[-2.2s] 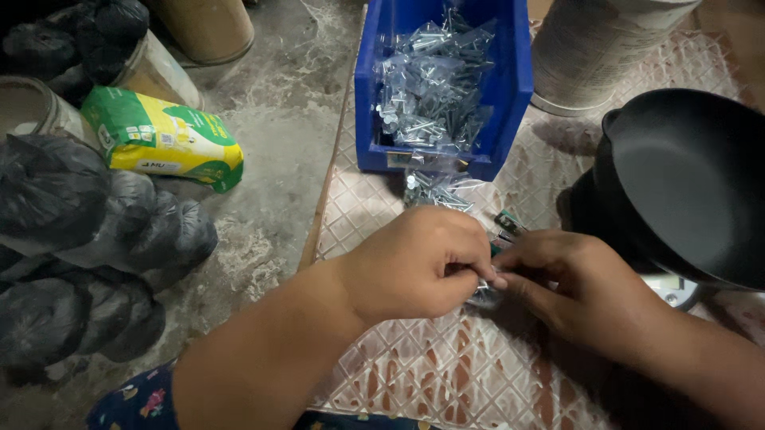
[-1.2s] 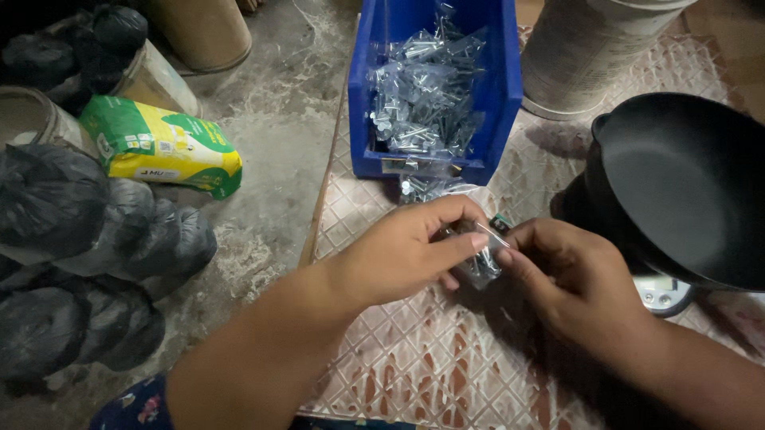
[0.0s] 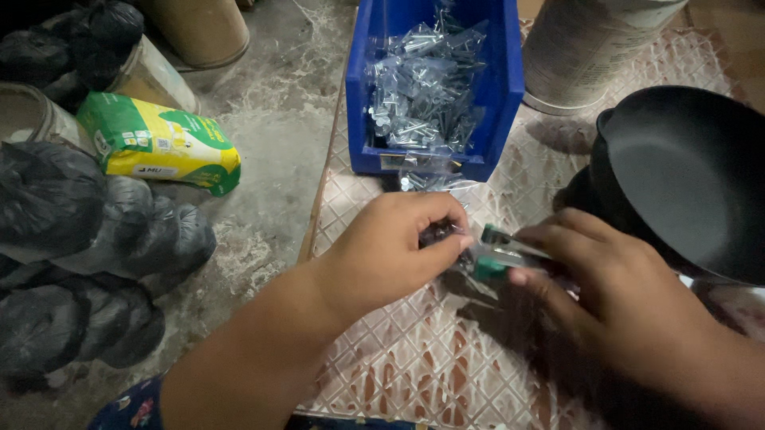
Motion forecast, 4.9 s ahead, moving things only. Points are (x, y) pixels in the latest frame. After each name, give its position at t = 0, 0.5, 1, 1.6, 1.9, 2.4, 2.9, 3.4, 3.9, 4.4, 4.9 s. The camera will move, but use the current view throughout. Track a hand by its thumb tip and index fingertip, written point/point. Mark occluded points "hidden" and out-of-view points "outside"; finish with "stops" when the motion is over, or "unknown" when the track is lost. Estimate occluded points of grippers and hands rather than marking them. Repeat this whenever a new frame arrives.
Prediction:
small clear bag of screws: (459, 248) (464, 258) (462, 263) (465, 269) (467, 270) (463, 257) (450, 182) hidden hidden hidden hidden
green and silver stapler: (514, 257) (506, 279) (506, 284) (504, 278) (504, 278) (504, 266) (511, 249) (503, 252) (506, 236) (506, 231) (508, 224)
small clear bag of screws: (438, 185) (438, 185) (438, 185) (438, 185) (438, 185) (438, 185) (438, 185) (438, 185) (438, 185) (457, 220) (461, 222)
left hand: (463, 238)/(464, 240) (479, 259)/(485, 262) (481, 269)/(486, 272) (492, 305)/(487, 264) (491, 305)/(489, 261) (465, 287)/(493, 241) (444, 177)/(437, 174) (436, 168)/(462, 153) (447, 206)/(461, 157) (429, 188)/(440, 196) (448, 177)/(449, 183)
right hand: (515, 283)/(513, 244) (498, 307)/(511, 275) (497, 311)/(509, 283) (510, 303)/(517, 270) (506, 304)/(513, 269) (508, 290)/(514, 266) (517, 272)/(525, 239) (498, 279)/(513, 237) (499, 264)/(535, 252) (498, 255)/(532, 241) (497, 251)/(514, 195)

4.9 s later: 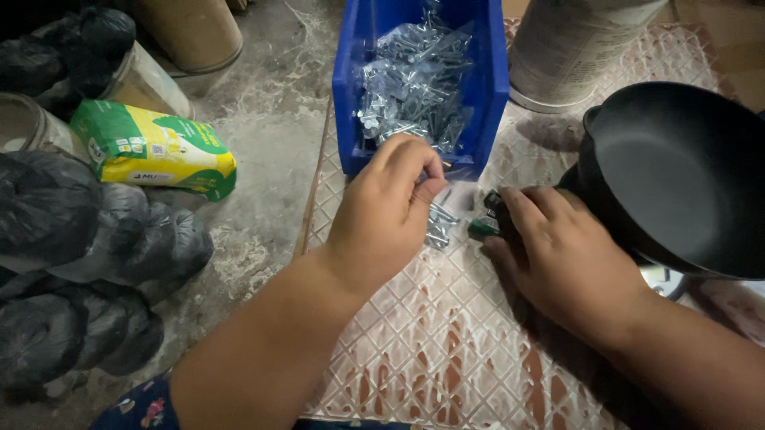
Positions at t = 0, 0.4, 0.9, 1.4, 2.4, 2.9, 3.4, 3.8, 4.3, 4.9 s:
small clear bag of screws: (438, 219) (469, 239) (472, 248) (477, 261) (463, 254) (466, 265) (461, 269) stops
left hand: (433, 175)/(434, 181) (456, 220)/(464, 229) (459, 247)/(449, 236) (459, 276)/(476, 255) (458, 231)/(456, 216) (470, 269)/(470, 189) (467, 240)/(469, 241) (464, 228)/(473, 229) (473, 226)/(483, 221) (478, 232)/(472, 240)
right hand: (487, 247)/(502, 192) (489, 238)/(495, 223) (505, 245)/(502, 245) (502, 248)/(501, 244) (488, 253)/(495, 256) (485, 248)/(484, 240) (478, 251)/(492, 253) (497, 254)/(494, 249) (491, 256)/(486, 262) (483, 256)/(486, 252)

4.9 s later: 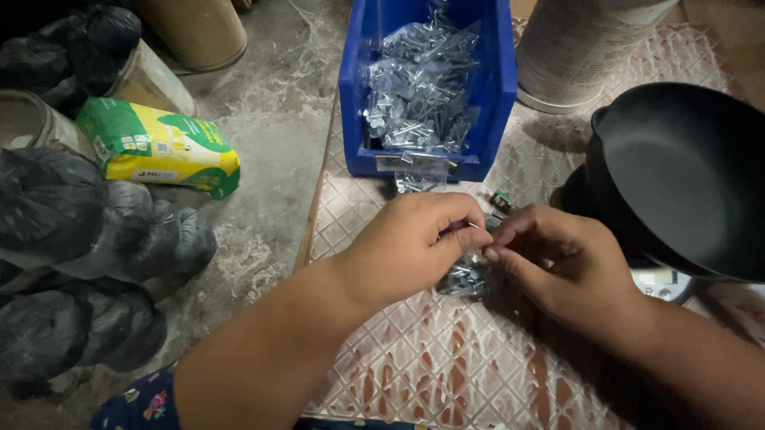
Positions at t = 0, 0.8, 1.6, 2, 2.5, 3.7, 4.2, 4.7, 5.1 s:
small clear bag of screws: (466, 274) (473, 270) (482, 270) (488, 267) (476, 270) stops
left hand: (486, 233)/(479, 240) (475, 237)/(470, 234) (477, 251)/(491, 251) (464, 253)/(477, 252) (482, 243)/(479, 244) (496, 250)/(482, 255) (476, 249)/(479, 254) (483, 253)/(485, 251) (473, 255)/(477, 259)
right hand: (491, 257)/(494, 254) (490, 251)/(485, 241) (494, 250)/(497, 256) (502, 240)/(507, 251) (497, 241)/(495, 244) (496, 250)/(492, 244) (494, 251)/(491, 256) (489, 253)/(496, 253) (480, 256)/(491, 263)

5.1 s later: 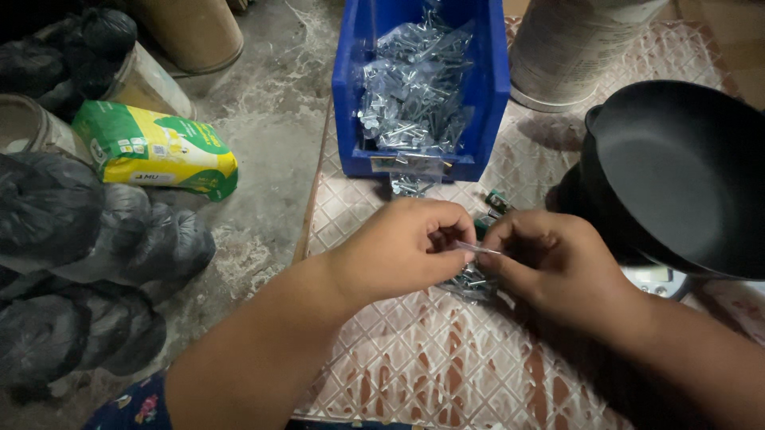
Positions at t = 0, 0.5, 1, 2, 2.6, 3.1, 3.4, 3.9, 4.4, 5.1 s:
green and silver stapler: (495, 210) (495, 210) (495, 210) (495, 210) (495, 210) (495, 210) (495, 210) (497, 220) (503, 236) (501, 281)
small clear bag of screws: (472, 276) (468, 271) (468, 269) (473, 279) (474, 281) (473, 263) (470, 262) (456, 252) stops
left hand: (468, 256)/(472, 260) (470, 246)/(469, 252) (473, 245)/(473, 250) (459, 255)/(471, 261) (452, 262)/(475, 270) (481, 244)/(477, 246) (479, 239)/(475, 243) (458, 232)/(453, 239) (456, 237)/(460, 243) (479, 267)/(483, 266)
right hand: (476, 257)/(487, 263) (479, 250)/(484, 255) (483, 247)/(484, 250) (482, 260)/(490, 265) (486, 276)/(485, 267) (488, 254)/(491, 259) (485, 255)/(487, 257) (491, 256)/(505, 191) (504, 253)/(493, 221) (487, 309)/(499, 273)

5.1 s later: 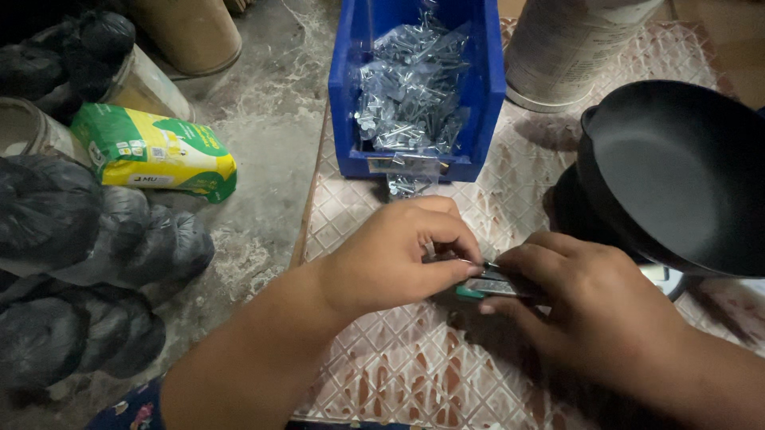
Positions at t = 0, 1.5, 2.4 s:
green and silver stapler: (496, 282) (497, 272) (489, 238)
small clear bag of screws: (448, 256) (455, 265) (410, 86)
left hand: (474, 268)/(479, 267) (480, 310)/(482, 250) (418, 166)/(428, 130)
right hand: (483, 310)/(495, 274) (489, 292)/(508, 276) (480, 269)/(494, 229)

